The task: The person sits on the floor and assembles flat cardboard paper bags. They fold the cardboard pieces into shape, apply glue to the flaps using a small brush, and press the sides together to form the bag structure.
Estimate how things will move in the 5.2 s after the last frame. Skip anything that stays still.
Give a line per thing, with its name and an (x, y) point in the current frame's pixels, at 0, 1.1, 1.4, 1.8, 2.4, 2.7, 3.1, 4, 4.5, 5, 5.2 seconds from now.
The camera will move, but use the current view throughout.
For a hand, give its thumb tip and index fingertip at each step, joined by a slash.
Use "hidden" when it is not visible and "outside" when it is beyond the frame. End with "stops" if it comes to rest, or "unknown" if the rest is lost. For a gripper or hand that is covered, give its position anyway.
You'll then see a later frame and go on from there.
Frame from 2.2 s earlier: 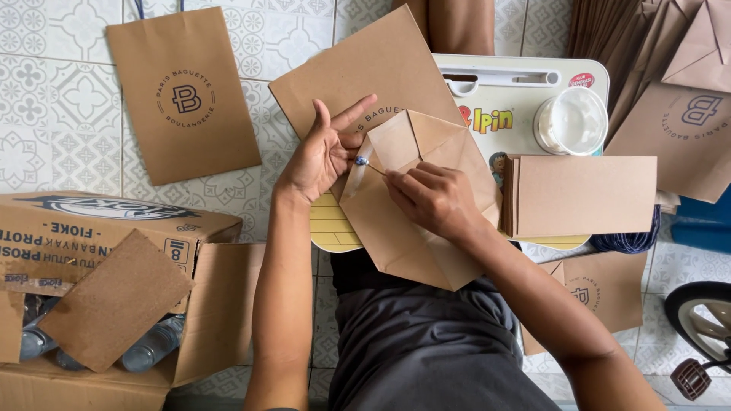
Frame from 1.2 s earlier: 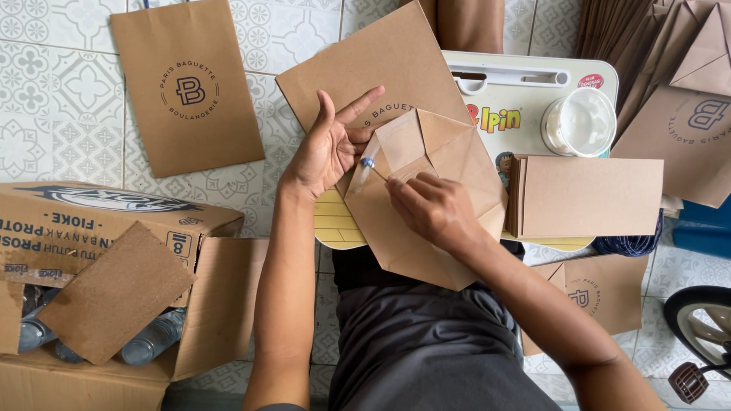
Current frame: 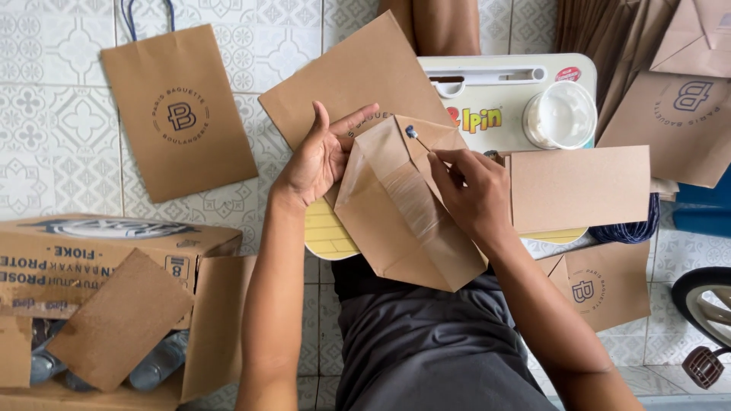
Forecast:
brown paper bag with unfinished folded base: (377, 148) (376, 175) (372, 175) (377, 176) (363, 174) (372, 174) (372, 173) (373, 176) (375, 174) (374, 175) (369, 167)
small blue-tipped glue brush: (426, 146) (578, 121) (584, 114) (604, 115) (467, 163) (566, 120) (579, 123) (600, 124) (398, 163) (399, 139) (371, 155)
left hand: (313, 105)/(372, 111) (293, 148)/(354, 133) (315, 136)/(360, 126) (343, 144)/(373, 132) (342, 139)/(374, 129) (335, 138)/(366, 126) (339, 140)/(368, 129) (338, 140)/(367, 129) (336, 132)/(374, 124) (337, 133)/(368, 134) (330, 132)/(359, 138)
right hand: (432, 156)/(437, 156) (584, 129)/(589, 124) (593, 123)/(595, 118) (616, 124)/(613, 125) (472, 170)/(478, 164) (569, 131)/(578, 128) (588, 131)/(587, 130) (610, 137)/(598, 136) (400, 170)/(402, 170) (405, 150)/(407, 152) (381, 167)/(383, 171)

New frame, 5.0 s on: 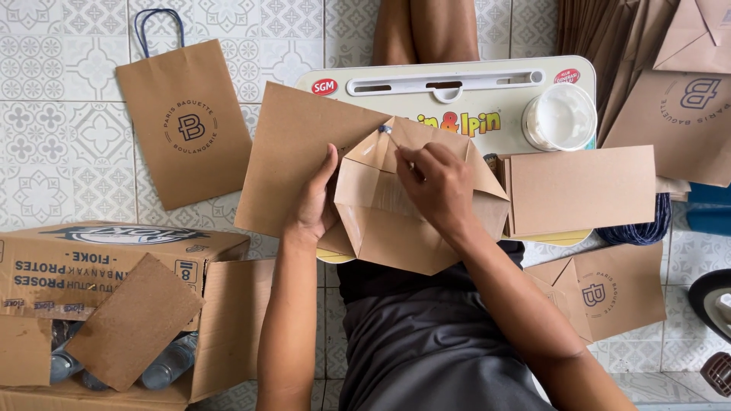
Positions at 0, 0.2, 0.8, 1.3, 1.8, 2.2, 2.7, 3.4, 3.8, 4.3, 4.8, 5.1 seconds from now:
small blue-tipped glue brush: (395, 144) (368, 160) (397, 145) (376, 153) (360, 167) (371, 160) (369, 163) (394, 143) (388, 149) (361, 164) (356, 167) (369, 157)
left hand: (333, 140)/(365, 140) (327, 139)/(356, 143) (327, 138)/(366, 145) (306, 133)/(361, 141) (296, 131)/(360, 141) stops
right hand: (401, 154)/(403, 156) (378, 172)/(379, 176) (404, 155)/(403, 155) (384, 167)/(381, 169) (372, 182)/(368, 183) (382, 177)/(379, 178) (383, 173)/(379, 176) (403, 155)/(401, 158) (395, 161)/(395, 164) (375, 172)/(372, 179) (372, 177)/(365, 180) (381, 171)/(377, 173)

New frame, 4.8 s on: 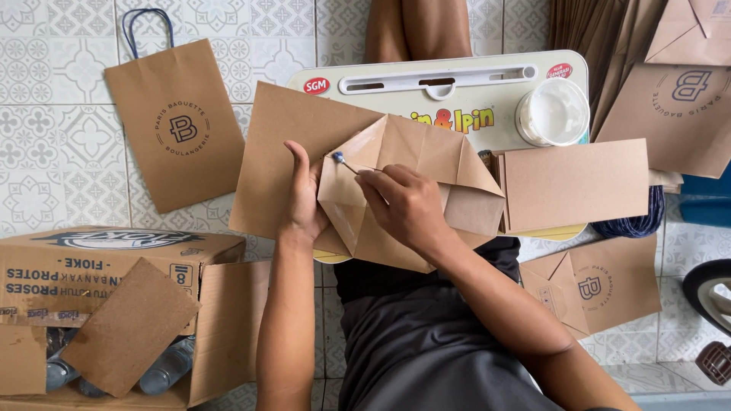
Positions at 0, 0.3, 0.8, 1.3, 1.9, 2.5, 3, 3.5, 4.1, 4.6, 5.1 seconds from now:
brown paper bag with unfinished folded base: (364, 178) (367, 181) (367, 179) (368, 181) (369, 182) (379, 183) (377, 188) (354, 188) stops
small blue-tipped glue brush: (353, 170) (366, 160) (361, 169) (374, 164) (473, 147) (470, 149) (485, 146) (495, 147) stops
left hand: (288, 135)/(357, 144) (291, 134)/(360, 145) (292, 142)/(356, 151) (289, 136)/(359, 148) (353, 162)/(373, 143) (412, 203)/(412, 172) (401, 199)/(406, 164) (391, 206)/(390, 161) (399, 206)/(385, 175) (407, 202)/(385, 163) (404, 199)/(395, 160)
right hand: (369, 180)/(363, 182) (378, 174)/(374, 175) (374, 180)/(372, 181) (386, 172)/(385, 174) (483, 155)/(480, 159) (482, 157)/(478, 158) (499, 154)/(491, 155) (508, 153)/(498, 154) stops

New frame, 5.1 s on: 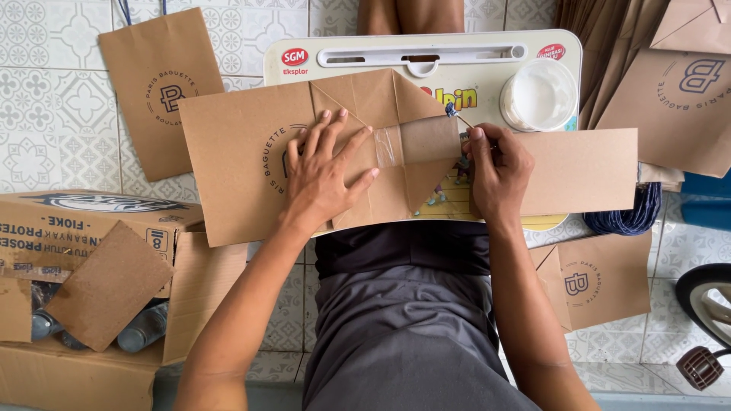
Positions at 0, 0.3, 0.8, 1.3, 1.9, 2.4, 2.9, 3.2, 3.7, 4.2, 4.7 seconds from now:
small blue-tipped glue brush: (464, 121) (464, 121) (462, 122) (469, 125) (572, 92) (569, 87) (575, 118) (469, 199) (456, 205) (458, 203) (435, 215)
left hand: (375, 173)/(368, 132) (376, 173)/(371, 133) (372, 148)/(369, 134) (376, 139)/(369, 136) (379, 139)/(373, 130) stops
right hand: (477, 128)/(469, 130) (477, 128)/(468, 129) (476, 129)/(468, 131) (482, 132)/(484, 129) (585, 94)/(589, 89) (582, 89)/(585, 85) (588, 127)/(586, 121) (479, 204)/(481, 197) (466, 211)/(463, 210) (470, 207)/(462, 210) (447, 223)/(446, 223)

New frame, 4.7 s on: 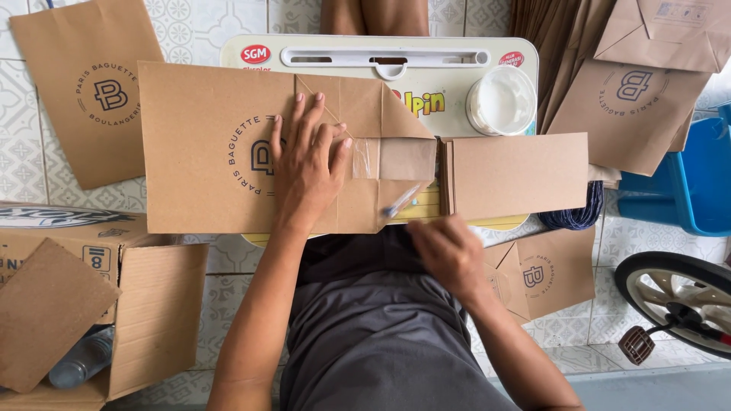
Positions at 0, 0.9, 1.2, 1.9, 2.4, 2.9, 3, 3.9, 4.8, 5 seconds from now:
brown paper bag with unfinished folded base: (288, 151) (288, 151) (286, 151) (286, 151) (287, 151) (285, 149) (277, 144) (275, 143) (269, 97) (271, 96)
small blue-tipped glue brush: (405, 219) (406, 222) (421, 210) (438, 162) (437, 173) (481, 152) (508, 129) (515, 101) (528, 109) (479, 136)
left hand: (350, 142)/(342, 134) (350, 142)/(341, 135) (348, 142)/(339, 135) (349, 143)/(340, 134) (349, 142)/(340, 134) (347, 142)/(339, 133) (343, 143)/(336, 134) (131, 119)/(102, 82) (287, 83)/(290, 61) (338, 120)/(334, 92)
right hand: (418, 227)/(417, 227) (417, 229)/(415, 227) (431, 218)/(430, 214) (446, 166)/(449, 166) (443, 176)/(445, 177) (499, 159)/(492, 153) (533, 138)/(523, 132) (533, 105)/(529, 102) (552, 116)/(539, 117) (501, 142)/(493, 138)

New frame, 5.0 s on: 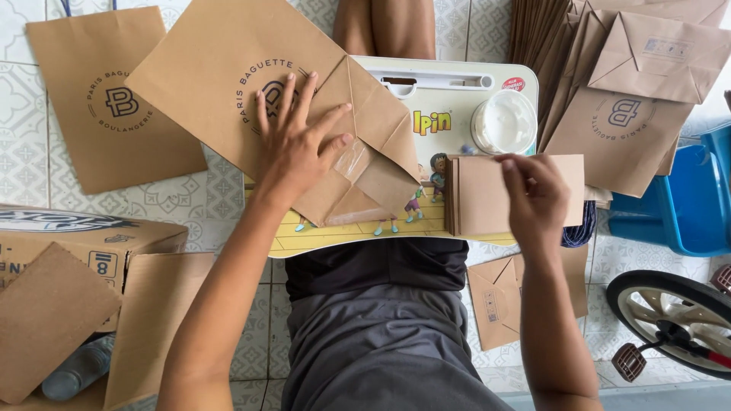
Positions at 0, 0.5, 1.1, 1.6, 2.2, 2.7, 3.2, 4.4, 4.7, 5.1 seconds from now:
small blue-tipped glue brush: (485, 155) (403, 190) (389, 226) (400, 191) (387, 225) (399, 204) (388, 222) stops
left hand: (352, 136)/(348, 109) (330, 164)/(342, 141) stops
right hand: (506, 162)/(498, 158) (418, 191)/(414, 183) (399, 227)/(400, 222) (411, 197)/(417, 193) (400, 229)/(403, 229) (417, 207)/(409, 201) (400, 227)/(403, 226) (403, 223)/(405, 218) (401, 234)/(405, 229) (398, 230)/(405, 227)

